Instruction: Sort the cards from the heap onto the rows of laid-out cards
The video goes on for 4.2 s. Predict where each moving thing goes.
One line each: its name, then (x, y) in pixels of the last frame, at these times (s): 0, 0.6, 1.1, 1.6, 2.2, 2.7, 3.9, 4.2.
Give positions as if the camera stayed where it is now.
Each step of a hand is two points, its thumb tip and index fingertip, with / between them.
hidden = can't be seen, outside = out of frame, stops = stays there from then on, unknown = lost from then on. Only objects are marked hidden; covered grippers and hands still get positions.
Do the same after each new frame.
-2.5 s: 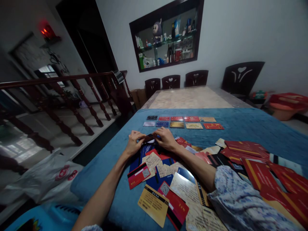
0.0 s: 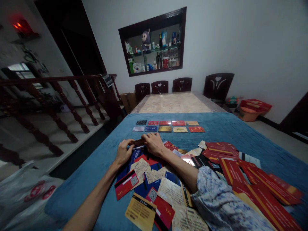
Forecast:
gold card with dark stripe: (139, 142) (137, 139) (144, 136) (164, 130) (185, 125) (193, 121) stops
left hand: (133, 145)/(134, 142) (132, 143)/(133, 137) (140, 143)/(140, 133) (158, 136)/(160, 126) (179, 131)/(180, 123) (186, 126)/(187, 123) stops
right hand: (146, 143)/(142, 139) (145, 141)/(139, 135) (151, 138)/(147, 130) (170, 133)/(167, 125) (190, 128)/(187, 123) (199, 124)/(197, 123) (198, 123)/(196, 123) (197, 123)/(196, 123)

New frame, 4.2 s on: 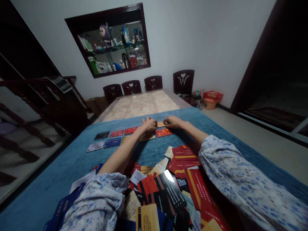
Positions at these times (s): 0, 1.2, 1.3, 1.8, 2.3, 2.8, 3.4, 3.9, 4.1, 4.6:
dark blue card: hidden hidden hidden hidden hidden hidden hidden (72, 205) (73, 205) (82, 186)
left hand: (156, 129)/(157, 126) (142, 135)/(144, 135) (139, 136)/(142, 137) (124, 149)/(127, 150) (103, 165)/(107, 166) (86, 176)/(89, 176) (71, 198)/(76, 186) (63, 225)/(79, 181) (73, 207)/(79, 178) (83, 188)/(82, 185)
right hand: (166, 125)/(165, 126) (165, 126)/(163, 125) (164, 126)/(162, 127) (149, 134)/(147, 135) (131, 147)/(129, 149) (110, 163)/(110, 165) (84, 194)/(80, 195) (83, 201)/(77, 201) (85, 199)/(75, 200) (88, 193)/(87, 188)

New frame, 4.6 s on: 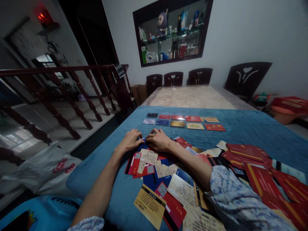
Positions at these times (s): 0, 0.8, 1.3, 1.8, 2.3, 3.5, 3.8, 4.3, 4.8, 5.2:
dark blue card: (144, 141) (146, 140) (148, 136) (148, 134) (149, 132) (150, 128) (152, 126) (158, 125) (162, 123) (162, 121)
left hand: (144, 142)/(142, 140) (144, 145)/(145, 142) (143, 137)/(147, 138) (141, 136)/(147, 132) (141, 133)/(145, 129) (144, 134)/(146, 123) (146, 132)/(149, 122) (152, 130)/(157, 122) (156, 127)/(160, 122) (157, 126)/(160, 122)
right hand: (149, 146)/(146, 143) (149, 143)/(148, 139) (153, 136)/(151, 136) (156, 133)/(152, 131) (156, 135)/(151, 128) (156, 131)/(154, 123) (158, 130)/(156, 123) (164, 130)/(164, 124) (167, 127)/(167, 122) (167, 126)/(168, 122)

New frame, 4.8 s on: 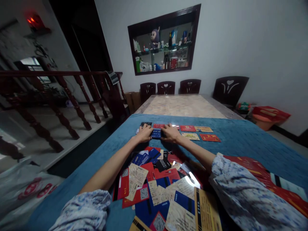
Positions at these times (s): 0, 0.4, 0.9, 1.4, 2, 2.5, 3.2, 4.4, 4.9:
red VIP card with black stripe: (122, 184) (122, 184) (122, 184) (122, 184) (122, 184) (122, 184) (122, 183) (130, 162) (131, 161)
left hand: (150, 138)/(155, 132) (152, 137)/(155, 132) (151, 137)/(155, 132) (151, 136)/(155, 132) (146, 139)/(152, 133) (135, 152)/(140, 145) (123, 185)/(124, 168) (130, 157)/(125, 156) (127, 155)/(127, 155)
right hand: (162, 138)/(162, 133) (162, 136)/(162, 132) (162, 137)/(161, 132) (161, 137)/(161, 133) (160, 137)/(158, 130) (148, 144)/(145, 142) (133, 168)/(130, 167) (136, 168)/(135, 160) (133, 172)/(136, 162)

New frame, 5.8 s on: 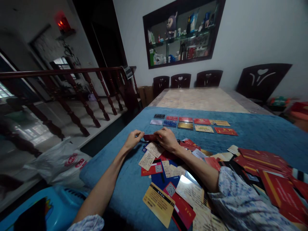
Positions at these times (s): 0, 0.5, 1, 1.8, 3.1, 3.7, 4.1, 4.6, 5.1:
red VIP card with black stripe: (150, 137) (150, 136) (151, 134) (152, 130) (189, 135) (208, 134) (222, 133) (229, 129) (229, 126)
left hand: (144, 133)/(143, 138) (146, 138)/(147, 137) (146, 136)/(147, 131) (147, 136)/(147, 126) (179, 139)/(184, 131) (196, 138)/(200, 132) (207, 138)/(212, 132) (216, 134)/(218, 129) (217, 131)/(216, 129)
right hand: (156, 135)/(154, 136) (159, 138)/(154, 132) (158, 138)/(153, 128) (161, 132)/(156, 126) (197, 142)/(193, 132) (217, 142)/(211, 135) (231, 141)/(225, 136) (238, 135)/(232, 132) (237, 132)/(230, 129)

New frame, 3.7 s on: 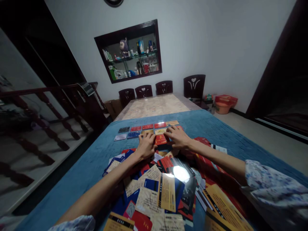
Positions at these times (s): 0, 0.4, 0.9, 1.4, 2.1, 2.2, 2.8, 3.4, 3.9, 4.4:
red VIP card with black stripe: (161, 139) (170, 135) (176, 130) (177, 127) (176, 127) (176, 127) (176, 130) stops
left hand: (155, 145)/(157, 138) (164, 142)/(167, 135) (171, 135)/(172, 131) (172, 133)/(171, 131) (171, 133)/(172, 131) (171, 133)/(172, 131) (167, 130)/(169, 126) (144, 136)/(146, 138) (121, 152)/(123, 153) (111, 176)/(118, 167)
right hand: (170, 143)/(166, 138) (179, 139)/(176, 136) (184, 133)/(181, 131) (184, 130)/(180, 129) (182, 129)/(179, 129) (183, 130)/(179, 129) (181, 129)/(178, 126) (172, 129)/(169, 130) (154, 139)/(151, 140) (129, 163)/(126, 162)

